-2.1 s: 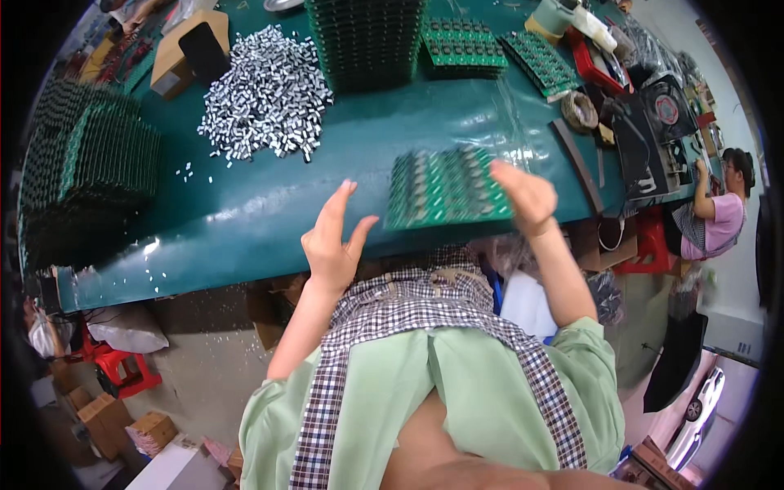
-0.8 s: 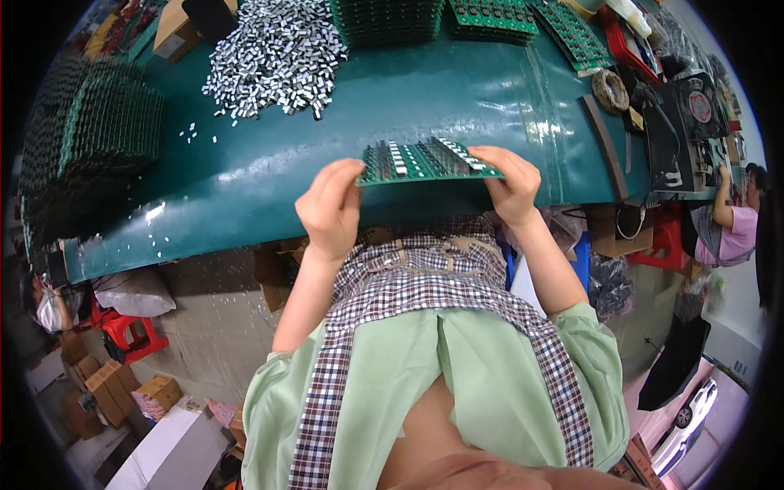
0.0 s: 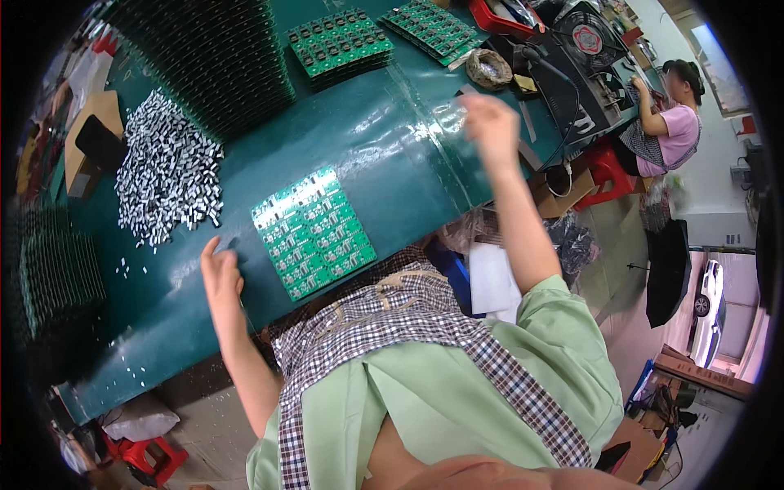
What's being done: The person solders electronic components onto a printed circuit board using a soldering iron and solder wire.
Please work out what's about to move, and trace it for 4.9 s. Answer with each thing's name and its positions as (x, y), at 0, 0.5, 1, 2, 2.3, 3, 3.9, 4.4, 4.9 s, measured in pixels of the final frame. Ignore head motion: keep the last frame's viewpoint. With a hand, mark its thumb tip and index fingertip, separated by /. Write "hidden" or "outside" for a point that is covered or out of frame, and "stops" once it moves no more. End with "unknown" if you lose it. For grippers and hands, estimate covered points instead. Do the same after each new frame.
soldering iron: (548, 67) (548, 67) (419, 203) (384, 199) (384, 200) (382, 203) (391, 204) (386, 203) (384, 208)
thin solder wire: hidden (205, 275) (262, 283) (265, 273) stops
left hand: (224, 254)/(221, 239) (196, 294)/(193, 290) (312, 206)/(306, 202) (309, 198)/(303, 197) stops
right hand: (468, 106)/(465, 106) (578, 68)/(570, 70) (422, 201)/(417, 187) (372, 200)/(367, 184) (371, 202)/(365, 187) (365, 205)/(361, 187) (379, 203)/(372, 186) (374, 204)/(367, 187) (375, 209)/(368, 192)

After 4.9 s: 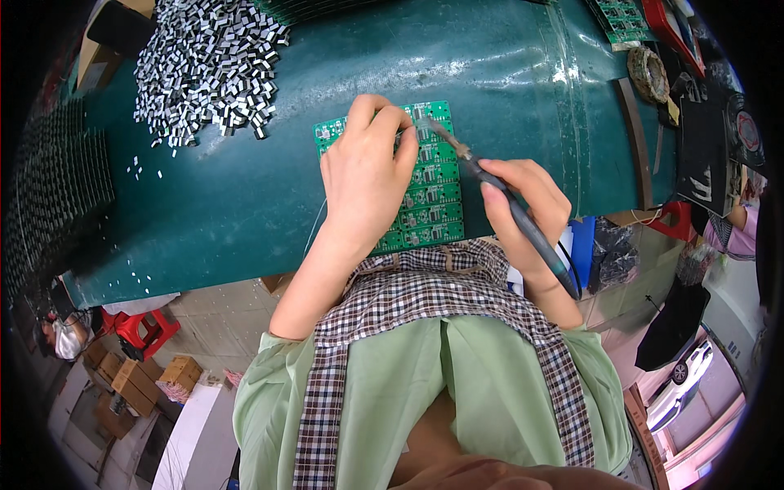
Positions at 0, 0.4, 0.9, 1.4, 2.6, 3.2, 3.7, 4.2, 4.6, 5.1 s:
soldering iron: (502, 194) (512, 208) (503, 203) (500, 212) (504, 234) (504, 242) (509, 252) (503, 259) (501, 260) (504, 267)
thin solder wire: (317, 218) (322, 239) (326, 235) (328, 234) (331, 243) (334, 250) (333, 255) (337, 261) hidden hidden
left hand: (406, 133)/(399, 127) (406, 162)/(403, 155) (404, 153)/(402, 148) (410, 156)/(408, 149) (414, 174)/(414, 164) (412, 188)/(415, 178) (415, 194)/(414, 187) (410, 205)/(412, 199) (414, 206)/(415, 200) (413, 214)/(412, 209)
right hand: (488, 186)/(490, 163) (497, 205)/(506, 180) (487, 195)/(491, 174) (483, 205)/(488, 184) (490, 228)/(494, 210) (492, 234)/(494, 218) (501, 245)/(503, 229) (494, 250)/(494, 235) (491, 252)/(493, 238) (496, 259)/(498, 245)

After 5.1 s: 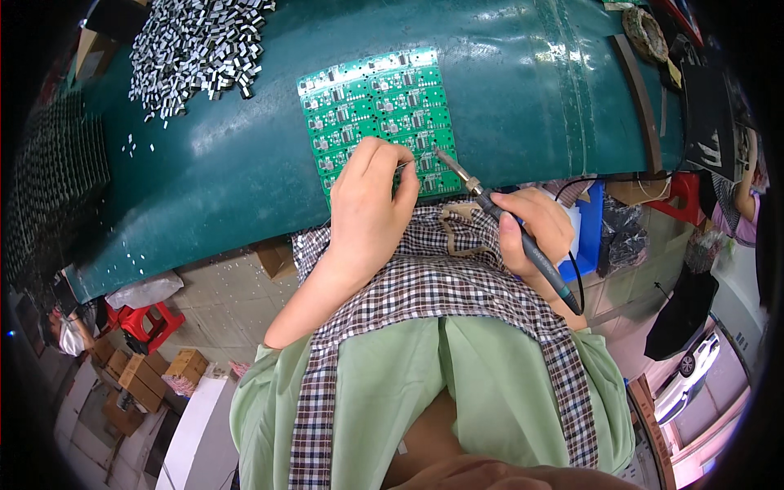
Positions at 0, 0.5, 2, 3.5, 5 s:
soldering iron: (508, 220) (507, 231) (514, 239) (519, 189) hidden
thin solder wire: hidden hidden hidden (167, 158) (259, 191)
left hand: (406, 168)/(404, 161) (410, 177)/(409, 168) (415, 193)/(414, 189) (173, 163)/(168, 163) (331, 95)/(326, 89)
right hand: (498, 213)/(500, 196) (498, 221)/(496, 206) (505, 233)/(506, 216) (506, 208)/(524, 176) unknown

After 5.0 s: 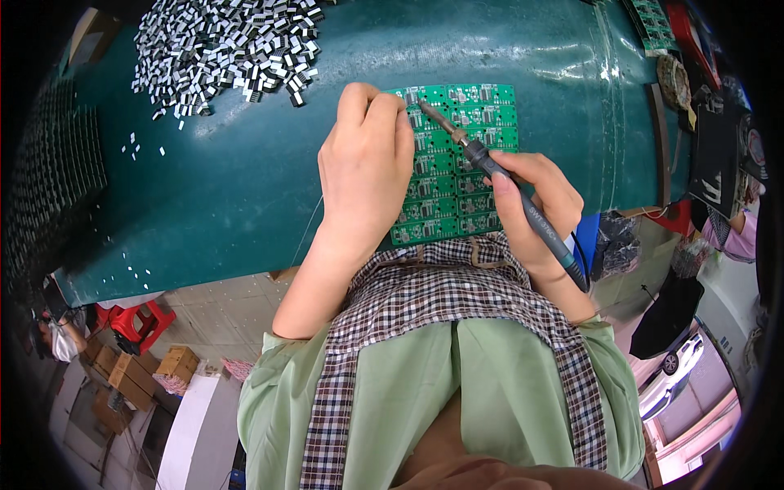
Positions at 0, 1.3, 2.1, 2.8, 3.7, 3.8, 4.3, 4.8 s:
soldering iron: hidden (511, 205) (510, 218) (510, 235) (506, 242) (502, 242) (509, 260) (500, 261)
thin solder wire: (314, 216) (320, 238) (324, 243) (325, 249) (332, 253) (335, 253) (406, 188) (422, 185)
left hand: (401, 116)/(397, 109) (400, 147)/(398, 140) (401, 156)/(401, 150) (407, 171)/(407, 165) (411, 177)/(410, 168) (411, 175)/(412, 166) (410, 194)/(406, 186) (412, 194)/(413, 188)

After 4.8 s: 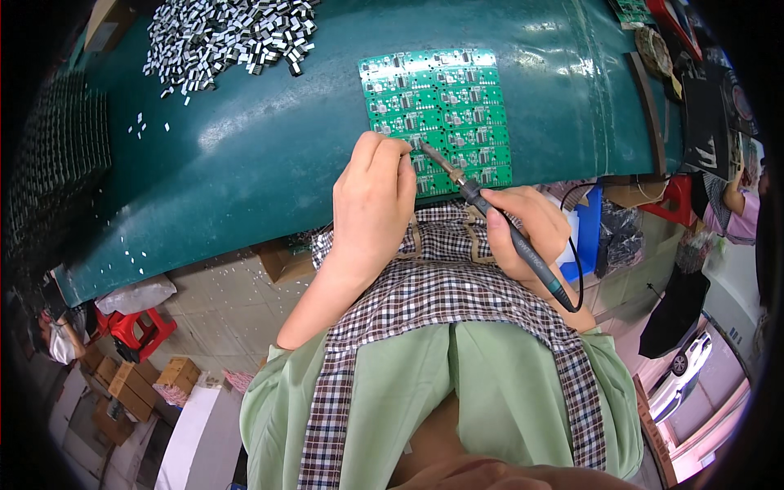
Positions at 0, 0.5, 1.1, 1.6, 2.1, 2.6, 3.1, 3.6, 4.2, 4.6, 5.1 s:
green circuit board panel: (436, 121) (436, 121) (436, 121) (436, 121) (436, 121) (436, 121) (436, 121) (436, 120) (149, 190) (140, 197) (140, 197)
green circuit board panel: hidden hidden hidden hidden hidden hidden hidden outside outside hidden (515, 188)
soldering iron: (496, 217) (504, 235) (498, 235) (496, 241) (500, 252) (495, 256) (526, 237) outside outside outside (588, 165)
thin solder wire: (413, 148) (403, 168) (411, 168) (420, 171) (413, 184) (420, 184) hidden hidden hidden hidden hidden
left hand: (403, 159)/(404, 150) (399, 174)/(398, 167) (401, 176)/(402, 168) (413, 180)/(411, 175) (404, 191)/(404, 185) (413, 194)/(412, 188) (379, 177)/(368, 164) (371, 165)/(363, 145) (137, 232)/(134, 225) (122, 258)/(116, 246) (397, 192)/(405, 167)
right hand: (487, 211)/(490, 192) (498, 227)/(500, 212) (490, 227)/(491, 214) (488, 236)/(491, 220) (494, 242)/(495, 231) (488, 246)/(489, 235) (520, 243)/(534, 221) outside outside outside (556, 162)/(560, 149)

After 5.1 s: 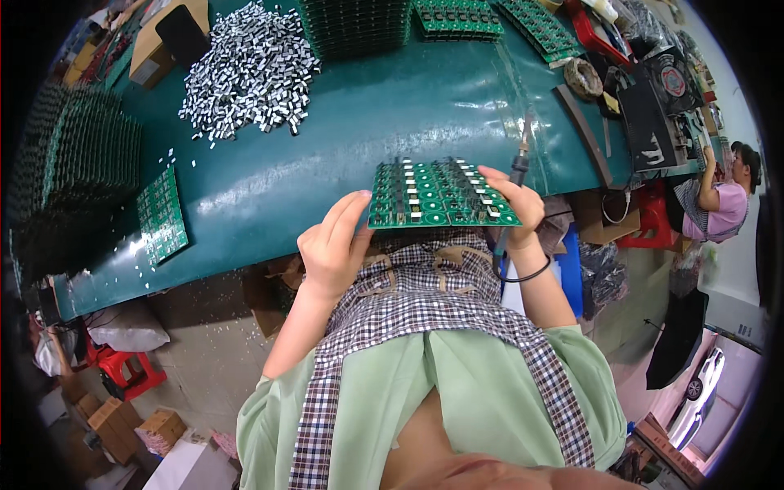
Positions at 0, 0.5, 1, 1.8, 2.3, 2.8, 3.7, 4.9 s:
green circuit board panel: (439, 194) (421, 201) (422, 205) (418, 218) (417, 218) (417, 214) (399, 165) (400, 134)
soldering iron: (517, 181) (489, 181) (492, 185) (490, 193) (487, 188) (486, 186) (473, 160) (468, 120)
left hand: (362, 220)/(364, 194) (346, 215)/(348, 208) (349, 223)/(351, 213) (358, 210)/(377, 187) (360, 212)/(378, 188) (359, 209)/(374, 188) (315, 194)/(322, 195) (350, 141)/(352, 144)
right hand: (491, 186)/(490, 174) (464, 191)/(466, 180) (465, 198)/(469, 187) (463, 205)/(467, 194) (460, 204)/(465, 193) (460, 199)/(463, 191) (446, 177)/(452, 155) (445, 123)/(448, 104)

